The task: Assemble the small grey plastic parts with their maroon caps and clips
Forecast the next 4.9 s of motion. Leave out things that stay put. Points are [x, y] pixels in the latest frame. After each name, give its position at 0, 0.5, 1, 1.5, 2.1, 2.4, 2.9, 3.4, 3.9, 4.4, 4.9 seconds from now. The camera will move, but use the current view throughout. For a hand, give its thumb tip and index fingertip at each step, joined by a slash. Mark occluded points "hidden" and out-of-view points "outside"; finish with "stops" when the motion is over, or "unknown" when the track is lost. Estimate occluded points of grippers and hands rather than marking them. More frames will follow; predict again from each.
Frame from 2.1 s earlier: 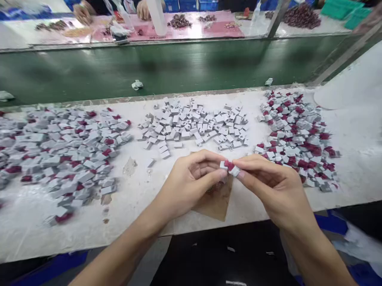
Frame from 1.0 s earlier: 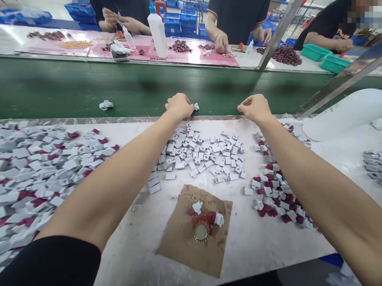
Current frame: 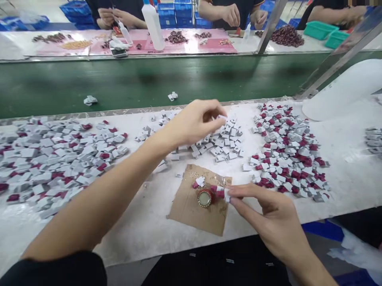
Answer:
grey and maroon plastic part: [224, 194] [218, 202] [234, 198] [249, 191] [246, 178] [224, 111] [195, 93] [98, 90] stops
grey and maroon plastic part: hidden hidden hidden hidden hidden [281, 132] [283, 132] [253, 186] [245, 198] [229, 209] [206, 217]
small grey plastic clip: [222, 118] [173, 195] [193, 184] [227, 177] [232, 173] hidden hidden hidden hidden hidden hidden
small grey plastic clip: hidden hidden hidden hidden hidden hidden hidden hidden hidden [190, 157] [167, 188]
left hand: [226, 121]/[227, 122] [175, 198]/[175, 195] [204, 190]/[199, 181] [239, 188]/[233, 176] [243, 184]/[240, 177] [223, 117]/[223, 113] [201, 95]/[194, 88] [191, 177]/[203, 174] [181, 161]/[184, 151] [191, 159]/[190, 152] [169, 182]/[169, 192]
right hand: [233, 199]/[230, 195] [222, 206]/[216, 205] [235, 191]/[237, 185] [247, 181]/[247, 173] [242, 181]/[242, 176] [276, 136]/[277, 128] [276, 137]/[272, 132] [252, 184]/[250, 180] [253, 204]/[248, 199] [235, 205]/[231, 201] [224, 210]/[216, 208]

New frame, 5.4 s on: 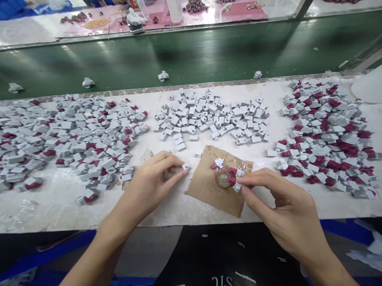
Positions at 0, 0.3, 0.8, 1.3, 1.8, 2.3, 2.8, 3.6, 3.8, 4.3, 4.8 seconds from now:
grey and maroon plastic part: [235, 184] [253, 165] [265, 155] [235, 77] [213, 62] [113, 72] stops
grey and maroon plastic part: [258, 75] [258, 75] [258, 75] [258, 75] [236, 52] [291, 168] [284, 179] [235, 180] [234, 180] [264, 156] [276, 152]
small grey plastic clip: [186, 167] [214, 157] [243, 152] hidden hidden hidden hidden hidden hidden hidden hidden
small grey plastic clip: hidden hidden hidden hidden hidden [208, 91] [205, 106] [180, 162] [182, 163] [234, 157] [246, 160]
left hand: [186, 170]/[185, 169] [224, 166]/[207, 162] [261, 168]/[247, 155] [229, 100]/[226, 94] [211, 78]/[210, 71] [205, 96]/[210, 93] [211, 110]/[209, 108] [179, 165]/[184, 162] [182, 164]/[186, 164] [242, 161]/[237, 156] [256, 164]/[255, 161]
right hand: [243, 186]/[237, 185] [252, 164]/[253, 160] [259, 159]/[260, 153] [247, 96]/[236, 82] [234, 68]/[228, 65] [289, 179]/[280, 169] [282, 193]/[279, 188] [244, 188]/[239, 186] [242, 188]/[237, 187] [261, 165]/[264, 160] [255, 168]/[261, 162]

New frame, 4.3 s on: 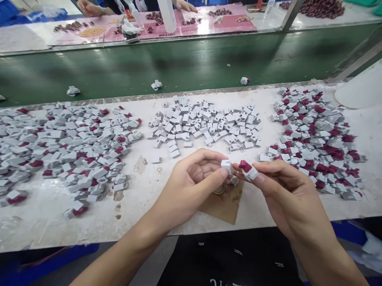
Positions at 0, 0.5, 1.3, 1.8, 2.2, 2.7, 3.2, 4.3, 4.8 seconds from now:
grey and maroon plastic part: [248, 169] [255, 167] [205, 74] [118, 70] stops
grey and maroon plastic part: [245, 80] [245, 80] [220, 73] [263, 107] [269, 188] [258, 185] [229, 191] [260, 167] [238, 93]
small grey plastic clip: [226, 165] [238, 167] hidden hidden hidden hidden hidden hidden hidden
small grey plastic clip: hidden hidden hidden [202, 100] [191, 118] [169, 171] [170, 188] [234, 165] hidden
left hand: [234, 169]/[229, 164] [248, 172]/[247, 169] [203, 87]/[204, 79] [202, 101]/[203, 101] [195, 116]/[194, 123] [169, 176]/[170, 170] [173, 189]/[175, 184] [248, 173]/[243, 165] [230, 124]/[230, 120]
right hand: [252, 173]/[255, 168] [246, 176]/[252, 170] [221, 83]/[215, 80] [255, 127]/[250, 126] [274, 203]/[268, 195] [258, 193]/[256, 189] [237, 197]/[233, 195] [253, 170]/[254, 167] [240, 118]/[236, 113]

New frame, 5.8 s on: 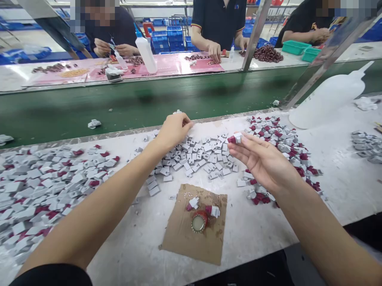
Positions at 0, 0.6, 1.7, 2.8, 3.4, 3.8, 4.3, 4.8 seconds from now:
grey and maroon plastic part: [235, 139] [248, 219] [203, 228] [200, 141] [165, 143] [122, 146] stops
grey and maroon plastic part: [276, 102] [276, 102] [276, 102] [276, 102] [220, 103] [223, 156] [239, 219] [237, 218]
small grey plastic clip: hidden [160, 214] [192, 205] hidden hidden hidden hidden hidden
left hand: [191, 125]/[192, 127] [167, 214]/[167, 211] [199, 212]/[199, 204] [202, 142]/[205, 142] [197, 118]/[194, 106] [222, 160]/[226, 161] [199, 195]/[210, 192] [196, 176]/[196, 174]
right hand: [238, 134]/[239, 135] [257, 226]/[250, 218] [220, 217]/[217, 209] [228, 137]/[223, 132] [218, 104]/[217, 104] [222, 165]/[226, 155] [243, 225]/[240, 215] [245, 223]/[241, 225]

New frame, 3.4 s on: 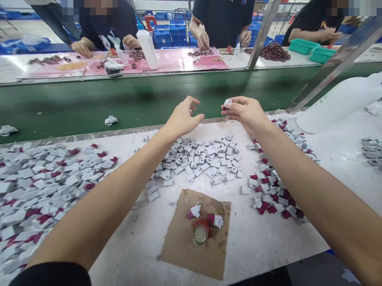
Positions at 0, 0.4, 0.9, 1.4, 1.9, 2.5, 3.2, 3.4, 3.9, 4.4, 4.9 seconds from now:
grey and maroon plastic part: [143, 154] [0, 177] stops
grey and maroon plastic part: [227, 104] [236, 170] [249, 238] [245, 233] [210, 264] [214, 257] [239, 236] [243, 241] [237, 228] [213, 162] [191, 115]
grey and maroon plastic part: hidden [293, 122] [293, 122] [293, 122] [293, 122] [293, 122] [293, 122] [293, 122] [293, 122] [293, 122] [218, 109]
small grey plastic clip: hidden hidden hidden [199, 179] [174, 207] [182, 203] [202, 201] [221, 206] [225, 208] hidden hidden
left hand: [201, 119]/[198, 107] [230, 170]/[235, 171] [203, 205]/[215, 202] [199, 182]/[200, 180] [172, 216]/[172, 215] [174, 206]/[178, 206] [210, 206]/[205, 199] [231, 215]/[227, 202] [234, 215]/[233, 205] [213, 162]/[215, 159] [190, 118]/[189, 113]
right hand: [224, 105]/[223, 105] [231, 176]/[235, 165] [252, 241]/[248, 230] [252, 236]/[248, 239] [222, 254]/[216, 271] [227, 249]/[221, 260] [245, 221]/[247, 213] [247, 218]/[250, 212] [239, 217]/[243, 216] [230, 158]/[226, 152] [216, 110]/[213, 109]

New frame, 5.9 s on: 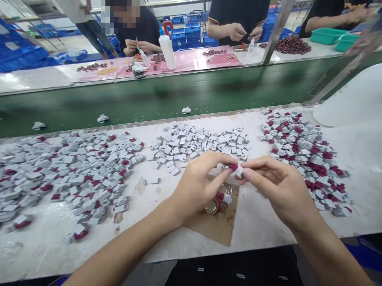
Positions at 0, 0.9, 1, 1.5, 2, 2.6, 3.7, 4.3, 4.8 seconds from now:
grey and maroon plastic part: [237, 170] [224, 211] [219, 213] [210, 212] [222, 201] [231, 193] [201, 105] [185, 106] [185, 106]
grey and maroon plastic part: hidden hidden [282, 112] [282, 112] [282, 112] [282, 112] [255, 104] [241, 159] [250, 201]
small grey plastic clip: hidden [177, 163] [179, 174] [180, 188] [178, 189] [224, 177] hidden hidden hidden
small grey plastic clip: hidden hidden hidden hidden hidden hidden hidden [202, 139] [199, 156]
left hand: [230, 169]/[239, 167] [178, 166]/[179, 165] [180, 174]/[180, 173] [179, 190]/[179, 189] [181, 191]/[179, 187] [235, 186]/[230, 176] [200, 102]/[197, 109] [199, 142]/[204, 140] [198, 148]/[203, 152]
right hand: [239, 172]/[239, 169] [237, 212]/[232, 212] [232, 214]/[227, 215] [226, 215]/[220, 219] [237, 193]/[236, 193] [245, 182]/[244, 180] [253, 103]/[253, 103] [246, 165]/[242, 160] [256, 211]/[251, 204]

